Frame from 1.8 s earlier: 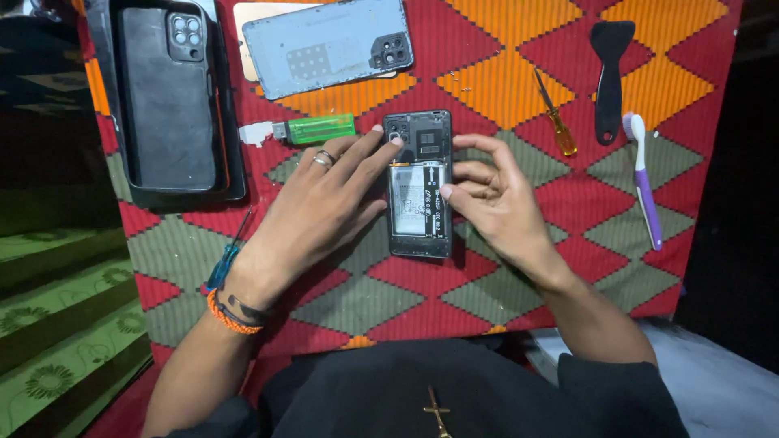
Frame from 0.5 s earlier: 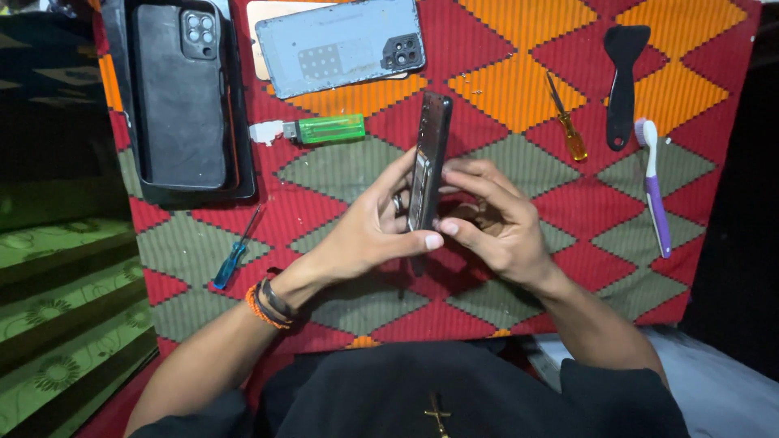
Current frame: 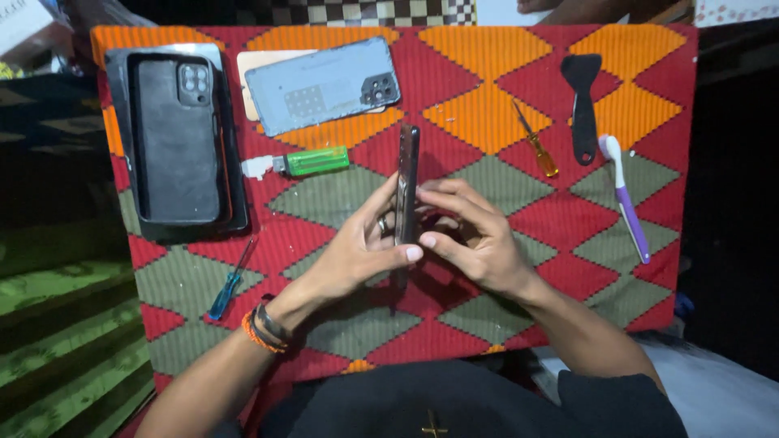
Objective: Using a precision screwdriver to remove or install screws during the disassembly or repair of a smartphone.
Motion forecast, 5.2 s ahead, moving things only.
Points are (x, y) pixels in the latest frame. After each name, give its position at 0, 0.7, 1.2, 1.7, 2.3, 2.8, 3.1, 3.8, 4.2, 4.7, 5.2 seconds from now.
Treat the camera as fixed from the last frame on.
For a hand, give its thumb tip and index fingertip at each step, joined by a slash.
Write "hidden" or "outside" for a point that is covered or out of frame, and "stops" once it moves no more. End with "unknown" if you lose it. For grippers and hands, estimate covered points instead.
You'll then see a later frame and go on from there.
opened black smartphone: (407, 204) (390, 201) (399, 196) (403, 201) (399, 209) (413, 217) (415, 232) (413, 225) (418, 218) (417, 221) (412, 222)
left hand: (424, 260)/(406, 172) (398, 236)/(392, 240) (408, 218)/(401, 193) (416, 226)/(405, 206) (412, 234)/(398, 185) (434, 273)/(409, 173) (432, 275)/(427, 182) (410, 266)/(428, 191) (400, 227)/(430, 216) (386, 234)/(390, 184) (383, 232)/(379, 179)
right hand: (423, 239)/(422, 194) (428, 214)/(420, 193) (436, 206)/(443, 165) (436, 207)/(444, 174) (434, 216)/(441, 178) (433, 239)/(447, 200) (424, 249)/(436, 208) (434, 223)/(444, 199) (457, 186)/(465, 158) (445, 183)/(452, 150) (438, 185)/(445, 155)

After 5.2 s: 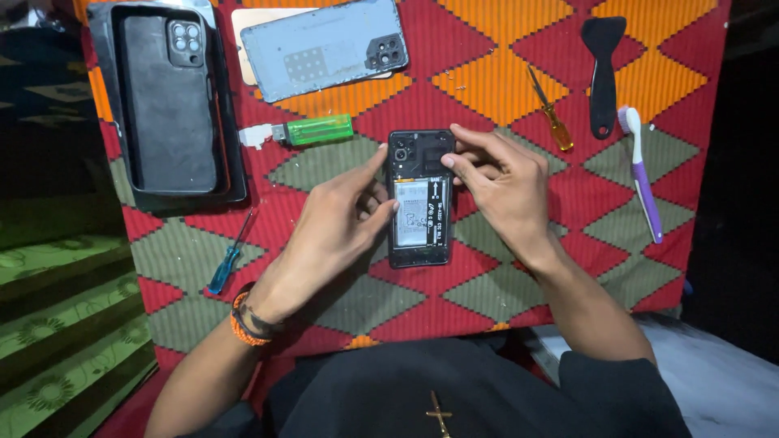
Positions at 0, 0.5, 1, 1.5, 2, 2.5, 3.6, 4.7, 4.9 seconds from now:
yellow-handled screwdriver: (551, 112) (551, 112) (551, 112) (555, 109) (576, 100) (513, 132) (481, 132) (472, 123) (477, 124)
left hand: (389, 208)/(386, 152) (396, 200)/(381, 153) (396, 203)/(385, 158) (394, 188)/(394, 157) (402, 201)/(423, 182) (419, 213)/(434, 174) stops
right hand: (447, 160)/(457, 126) (447, 157)/(451, 124) (461, 153)/(453, 136) (552, 119)/(564, 95) (570, 96)/(601, 83) (523, 141)/(534, 118) (471, 140)/(500, 121) (481, 125)/(475, 105) (488, 138)/(486, 101)

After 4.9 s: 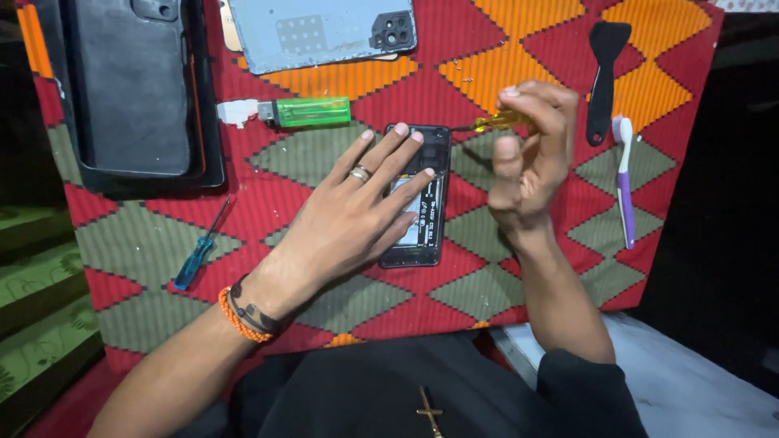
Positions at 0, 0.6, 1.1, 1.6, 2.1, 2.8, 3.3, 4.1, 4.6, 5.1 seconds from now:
right hand: (508, 142)/(507, 101) (514, 135)/(515, 114) (507, 139)/(511, 118) (501, 138)/(510, 118) (490, 133)/(514, 123) (505, 136)/(512, 114) (499, 127)/(516, 118) (496, 135)/(515, 126) stops

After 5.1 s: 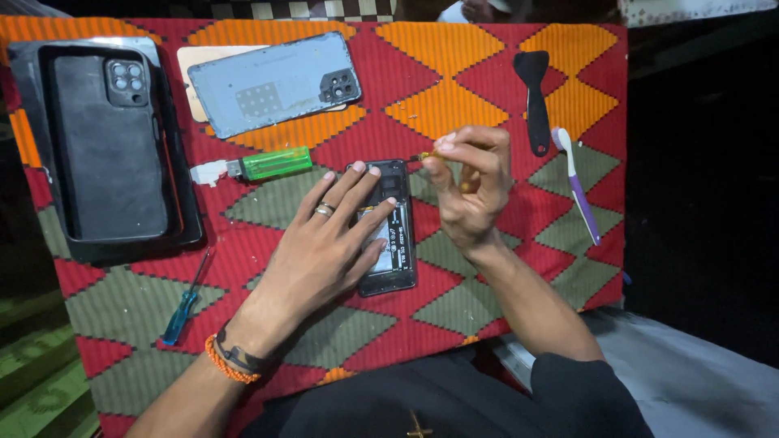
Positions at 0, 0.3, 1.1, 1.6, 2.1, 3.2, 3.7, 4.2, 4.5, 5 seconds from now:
yellow-handled screwdriver: (430, 157) (428, 154) (427, 157) (431, 154) (428, 158) (433, 155) (424, 161) (417, 160) stops
right hand: (433, 159)/(447, 149) (449, 160)/(445, 142) (431, 159)/(445, 146) (453, 161)/(455, 135) (437, 162)/(444, 145) (455, 160)/(458, 146) (441, 163)/(441, 150) (429, 162)/(432, 148) (421, 164)/(426, 149) (420, 162)/(420, 141)

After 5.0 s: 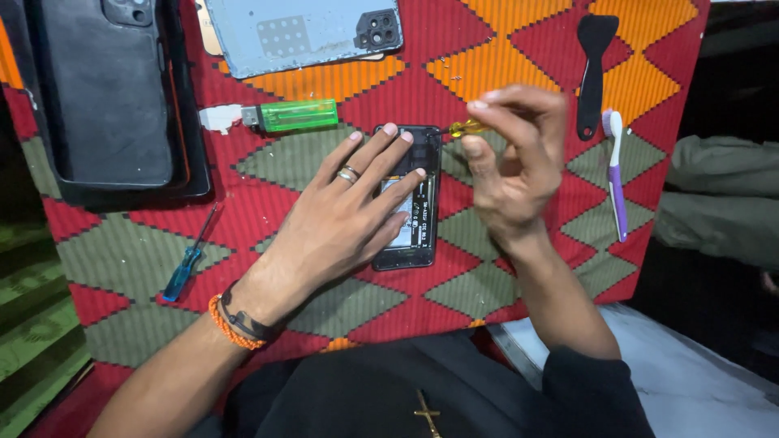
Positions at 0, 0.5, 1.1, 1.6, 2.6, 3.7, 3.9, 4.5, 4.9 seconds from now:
right hand: (473, 134)/(476, 108) (473, 117)/(488, 104) (468, 136)/(480, 127) (493, 138)/(487, 111) (487, 138)/(484, 123) (469, 140)/(485, 129) (494, 141)/(496, 117) (484, 140)/(489, 124) (492, 138)/(493, 116)

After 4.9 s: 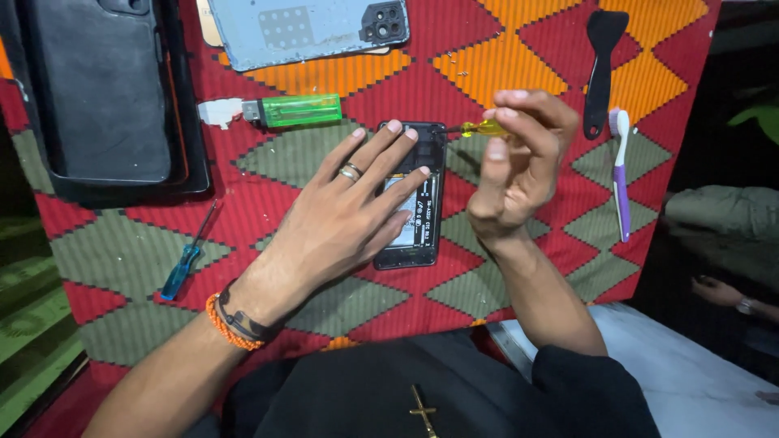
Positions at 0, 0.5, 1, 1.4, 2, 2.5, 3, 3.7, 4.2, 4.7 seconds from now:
opened black smartphone: (408, 195) (408, 196) (410, 196) (411, 196) (409, 195) (406, 193) (405, 191) (407, 190) (408, 183) (412, 161)
yellow-handled screwdriver: (476, 128) (472, 134) (472, 139) (478, 132) (474, 137) (472, 134) (471, 130) (472, 131) (475, 123) (477, 112)
left hand: (411, 210)/(426, 168) (410, 212)/(427, 168) (409, 210)/(427, 168) (413, 215)/(428, 170) (405, 210)/(423, 171) (405, 207)/(420, 168) (404, 206)/(421, 166) (414, 229)/(425, 168) (406, 263)/(433, 191) (407, 243)/(433, 188)
right hand: (501, 138)/(502, 116) (484, 142)/(498, 130) (492, 151)/(501, 137) (497, 142)/(511, 125) (488, 143)/(503, 134) (486, 141)/(501, 127) (500, 148)/(502, 131) (510, 142)/(512, 134) (494, 134)/(517, 130) (496, 130)/(514, 129)

